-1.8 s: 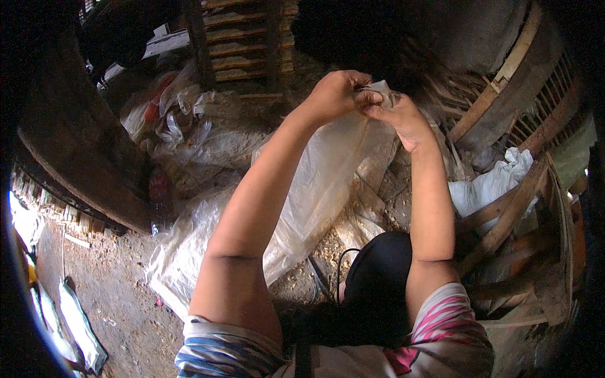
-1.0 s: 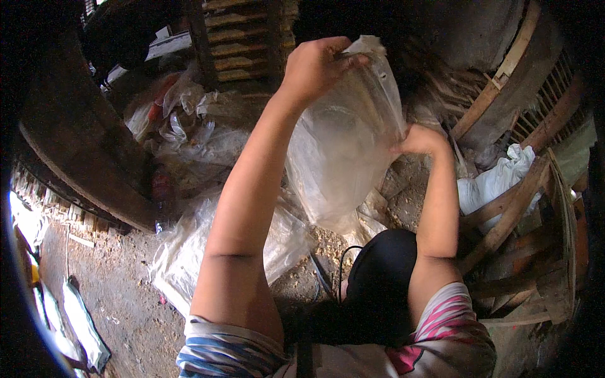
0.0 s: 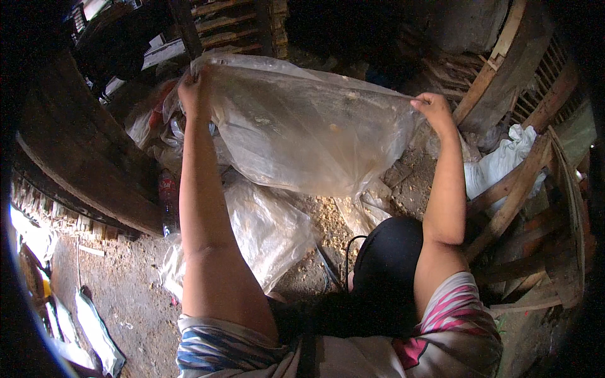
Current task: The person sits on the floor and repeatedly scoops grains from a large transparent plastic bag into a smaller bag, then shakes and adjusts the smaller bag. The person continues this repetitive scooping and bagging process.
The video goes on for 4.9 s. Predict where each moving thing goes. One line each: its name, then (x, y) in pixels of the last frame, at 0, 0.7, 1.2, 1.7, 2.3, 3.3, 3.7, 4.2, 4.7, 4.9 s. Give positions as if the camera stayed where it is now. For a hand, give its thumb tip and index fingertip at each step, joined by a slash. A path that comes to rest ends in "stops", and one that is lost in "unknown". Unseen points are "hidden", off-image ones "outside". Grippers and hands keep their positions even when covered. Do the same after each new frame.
large clear plastic bag: (307, 128) (311, 161) (339, 163) (348, 164) (342, 155) (324, 137) (328, 140) (286, 127) (293, 111) (295, 104)
left hand: (208, 68)/(205, 68) (498, 202)/(492, 166) (346, 102)/(339, 67) (330, 139)/(324, 127) (320, 112)/(310, 104) (311, 101)/(322, 98) (306, 89)/(310, 65) (266, 74)/(271, 62) (223, 68)/(229, 56) (212, 59)/(219, 49)
right hand: (411, 101)/(415, 105) (373, 130)/(373, 133) (352, 109)/(353, 105) (373, 92)/(378, 90) (398, 83)/(402, 79) (289, 177)/(286, 167) (345, 95)/(340, 86) (302, 187)/(294, 115) (319, 112)/(320, 87) (334, 66)/(328, 58)

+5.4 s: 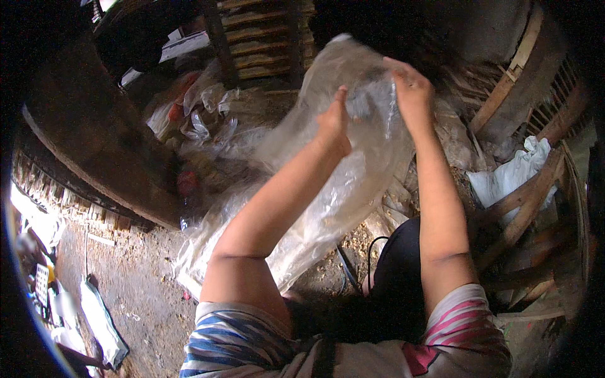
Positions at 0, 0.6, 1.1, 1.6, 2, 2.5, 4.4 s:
large clear plastic bag: (350, 156) (352, 111) (294, 113) (294, 118) (299, 114) (320, 127) (304, 133)
left hand: (345, 85)/(330, 106) (324, 54)/(344, 56) (252, 60)/(282, 56) (247, 59)/(267, 52) (227, 39)/(250, 21) (223, 19)/(258, 24) (190, 50)/(192, 44)
right hand: (392, 71)/(392, 65) (304, 132)/(341, 75) (322, 111)/(333, 73) (345, 94)/(357, 81) (316, 143)/(344, 86) (386, 71)/(380, 70) (417, 130)/(422, 121)

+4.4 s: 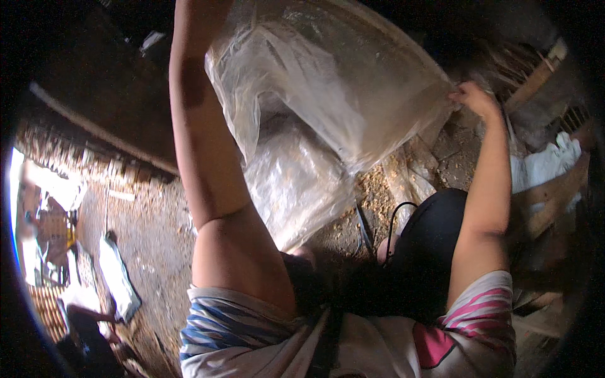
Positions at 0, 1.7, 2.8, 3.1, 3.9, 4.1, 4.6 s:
large clear plastic bag: (331, 85) (230, 198) (273, 177) stops
clear plastic bag with grain residue: hidden hidden (248, 103) (278, 81) (423, 98) (422, 111) (392, 108)
left hand: (209, 2)/outside (203, 227)/(204, 229) (242, 243)/(237, 232) (242, 245)/(238, 233) (401, 107)/(394, 83) (406, 100)/(399, 88) (387, 43)/(380, 42)
right hand: (450, 97)/(456, 88) (307, 114)/(313, 116) (264, 103)/(265, 97) (306, 30)/(307, 26) (435, 57)/(424, 46) (440, 69)/(428, 52) (414, 97)/(393, 80)

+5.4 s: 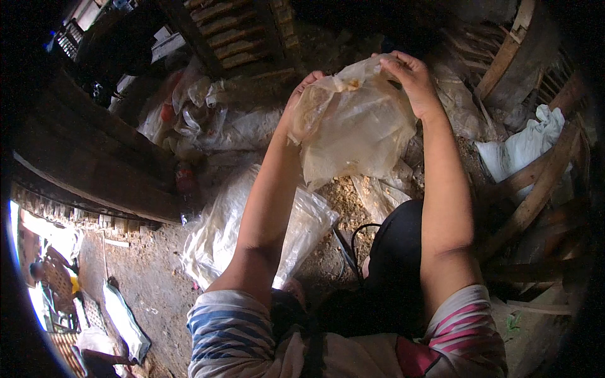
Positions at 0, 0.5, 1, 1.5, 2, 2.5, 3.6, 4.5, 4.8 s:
clear plastic bag with grain residue: (354, 128) (368, 124) (366, 140) (362, 156) (357, 151) (354, 148) (341, 124) (330, 122) (334, 133)
left hand: (328, 81)/(329, 85) (344, 89)/(339, 83) (344, 85)/(344, 81) (364, 106)/(353, 102) (369, 103)/(361, 100) (364, 100)/(357, 100) (286, 110)/(288, 107) (295, 83)/(295, 77) (324, 83)/(323, 79)
right hand: (381, 62)/(377, 61) (388, 54)/(390, 62) (375, 101)/(362, 57) (375, 106)/(377, 103) (369, 112)/(370, 110) (367, 101)/(370, 98) (425, 63)/(432, 57) (354, 127)/(363, 126) (333, 67)/(337, 49)

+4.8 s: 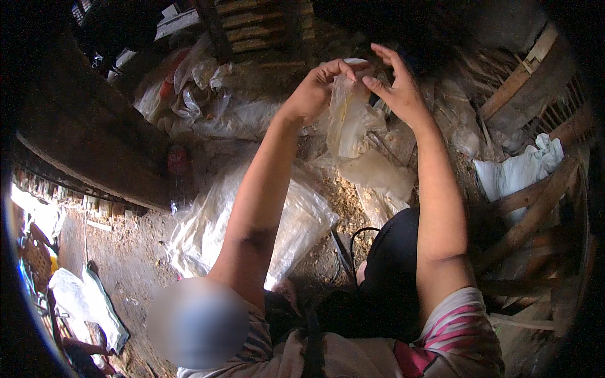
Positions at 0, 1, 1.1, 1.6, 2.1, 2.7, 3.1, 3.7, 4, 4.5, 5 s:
clear plastic bag with grain residue: (359, 137) (388, 124) (387, 125) (394, 140) (407, 141) (392, 146) (399, 139) (397, 137) (394, 140) (406, 135) (392, 121)
left hand: (355, 84)/(356, 79) (388, 51)/(390, 52) (398, 56)/(402, 56) (452, 303)/(469, 294) (435, 67)/(415, 37) (392, 96)/(388, 99) (405, 89)/(395, 71) (411, 88)/(403, 75) (412, 79)/(404, 78) (419, 74)/(415, 66) (411, 51)/(405, 44)
right hand: (367, 69)/(373, 52) (425, 54)/(436, 49) (415, 57)/(426, 53) (412, 80)/(422, 86) (417, 80)/(415, 74) (408, 77)/(409, 79) (422, 74)/(420, 73) (410, 76)/(412, 77) (415, 85)/(417, 87) (417, 87)/(419, 81) (407, 104)/(414, 94)

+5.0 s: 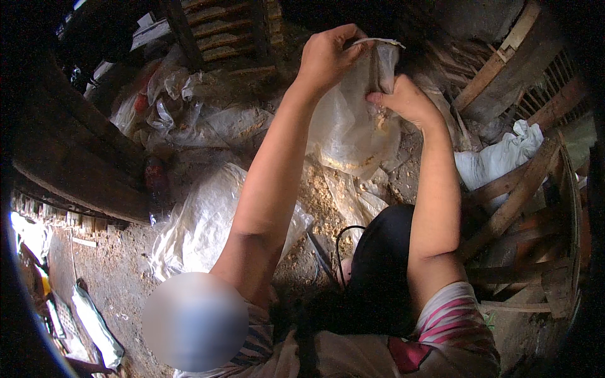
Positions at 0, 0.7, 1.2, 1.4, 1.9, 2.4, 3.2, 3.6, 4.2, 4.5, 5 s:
clear plastic bag with grain residue: (354, 118) (343, 106) (326, 100) (332, 106) (332, 126) (332, 134) (326, 120) (321, 118) (321, 106) stops
left hand: (368, 46)/(362, 40) (338, 31)/(330, 27) (288, 25)/(272, 17) (352, 48)/(338, 14) (378, 64)/(372, 54) (370, 57)/(360, 52) (366, 42)/(355, 35) (359, 34)/(350, 28) (349, 23)/(335, 18) (352, 21)/(338, 15) (330, 16)/(316, 24)
right hand: (369, 100)/(378, 90) (389, 127)/(399, 122) (396, 97)/(397, 94) (399, 74)/(396, 72) (383, 90)/(383, 85) (377, 112)/(377, 102) (374, 126)/(385, 114) (362, 118)/(369, 108) (374, 125)/(378, 113) (371, 123)/(376, 110) (365, 129)/(370, 112)

